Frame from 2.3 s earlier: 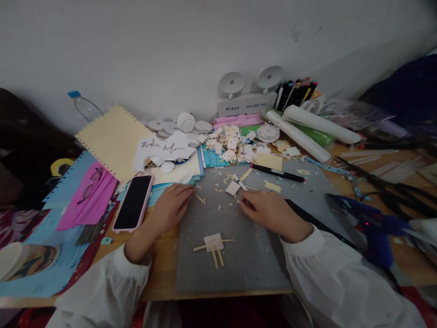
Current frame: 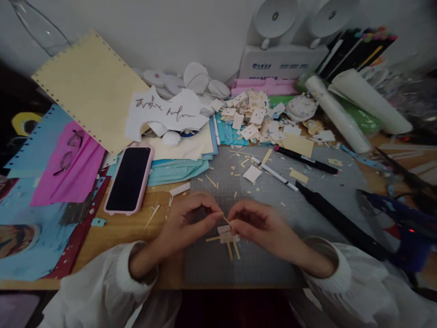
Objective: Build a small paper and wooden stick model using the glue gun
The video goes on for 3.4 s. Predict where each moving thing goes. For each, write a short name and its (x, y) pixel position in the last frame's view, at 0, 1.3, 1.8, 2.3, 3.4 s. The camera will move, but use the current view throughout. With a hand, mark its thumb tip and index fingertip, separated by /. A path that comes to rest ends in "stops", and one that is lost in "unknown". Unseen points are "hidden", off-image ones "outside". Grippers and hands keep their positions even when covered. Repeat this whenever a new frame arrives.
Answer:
short thin wooden stick: (227, 220) (219, 207) stops
blue hot glue gun: (406, 225) hidden hidden (370, 190) (300, 211)
left hand: (222, 214)/(221, 216) (222, 213)/(218, 211) (221, 207)/(220, 207) stops

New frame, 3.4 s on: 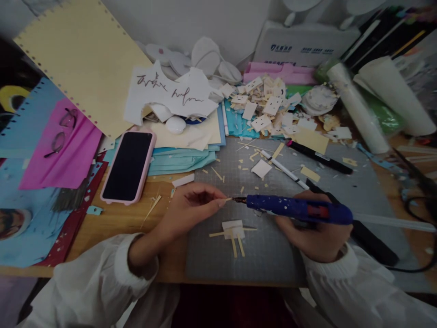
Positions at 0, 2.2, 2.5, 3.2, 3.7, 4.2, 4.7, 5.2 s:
paper and wooden stick model: (233, 231) (233, 231) (233, 231) (233, 231) (233, 233) (235, 224) (239, 235) (240, 238)
short thin wooden stick: (227, 200) (229, 190) (228, 190) (239, 211) (246, 203) (251, 197) (245, 226) (246, 229)
blue hot glue gun: (304, 210) hidden (417, 227) stops
left hand: (228, 202)/(226, 202) (224, 194)/(224, 188) (223, 196)/(219, 192) (233, 214)/(223, 208) (238, 244)/(233, 218) (233, 228)/(233, 221) (238, 241)/(243, 217) (240, 244)/(242, 223)

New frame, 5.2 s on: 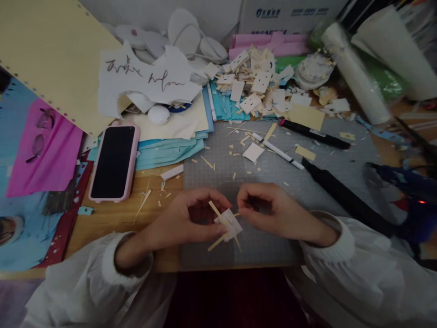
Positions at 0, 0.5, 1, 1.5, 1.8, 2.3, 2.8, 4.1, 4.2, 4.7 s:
paper and wooden stick model: (228, 225) (229, 224) (227, 207) (231, 201) (229, 208) (228, 210) (230, 209) (227, 210) (227, 210) (229, 207)
short thin wooden stick: (236, 215) (235, 213) (225, 189) (229, 183) (219, 194) (217, 203) (219, 194) (216, 204) (216, 205) hidden
left hand: (229, 231)/(230, 210) (228, 230)/(229, 210) (229, 221)/(218, 203) (225, 212)/(220, 206) (217, 194)/(219, 196) (218, 199)/(217, 202) (221, 211)/(219, 214) (215, 196)/(217, 207) (216, 196)/(218, 208) (225, 206)/(216, 210)
right hand: (238, 213)/(246, 216) (231, 212)/(240, 213) (229, 214)/(232, 206) (232, 208)/(237, 202) (231, 212)/(232, 205) (230, 214)/(229, 209) (233, 213)/(236, 207) (231, 214)/(231, 207) (231, 212)/(230, 206) (229, 209)/(226, 207)

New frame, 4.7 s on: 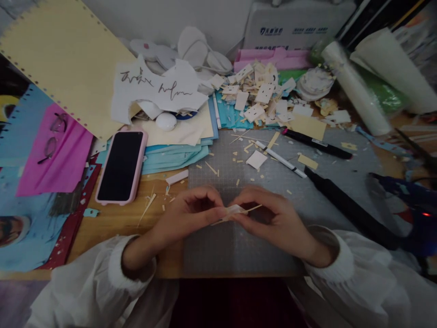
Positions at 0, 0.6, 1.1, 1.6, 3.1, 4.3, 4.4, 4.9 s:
paper and wooden stick model: (234, 212) (234, 211) (232, 213) (226, 218) (229, 215) (230, 218) stops
right hand: (234, 215)/(232, 212) (233, 215)/(229, 212) (233, 219)/(232, 209) (234, 224)/(229, 220) (231, 219)/(230, 207) (238, 221)/(235, 216) stops

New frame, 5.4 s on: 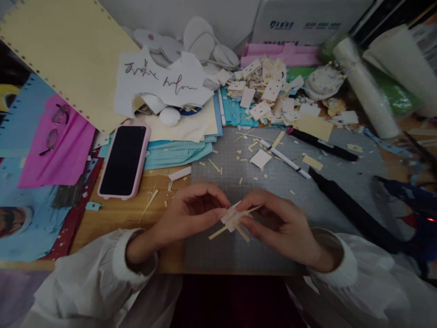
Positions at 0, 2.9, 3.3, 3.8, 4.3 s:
blue hot glue gun: (419, 210) (405, 188) (334, 200) (320, 205) (316, 205)
right hand: (241, 220)/(236, 213) (325, 189)/(346, 179) (291, 205)/(304, 194) (286, 208)/(297, 194) (286, 203)/(297, 196)

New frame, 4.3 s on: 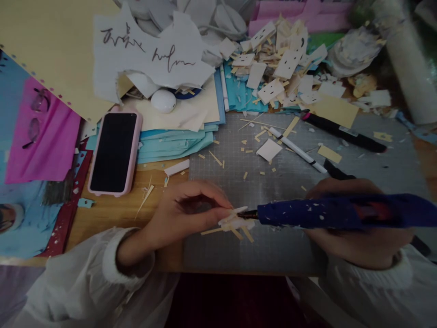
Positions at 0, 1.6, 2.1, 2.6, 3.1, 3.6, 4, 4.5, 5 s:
paper and wooden stick model: (233, 220) (232, 212) (231, 211) (232, 215) (238, 213) (243, 220) (245, 214) (245, 213) (242, 215)
blue hot glue gun: (343, 212) hidden hidden outside stops
left hand: (227, 216)/(232, 211) (225, 202)/(223, 199) (227, 202)/(223, 199) (227, 205)/(221, 200) (225, 213)/(226, 209) (227, 219)/(233, 212) (226, 215)/(231, 214) (228, 217)/(233, 211) (227, 214)/(226, 213)

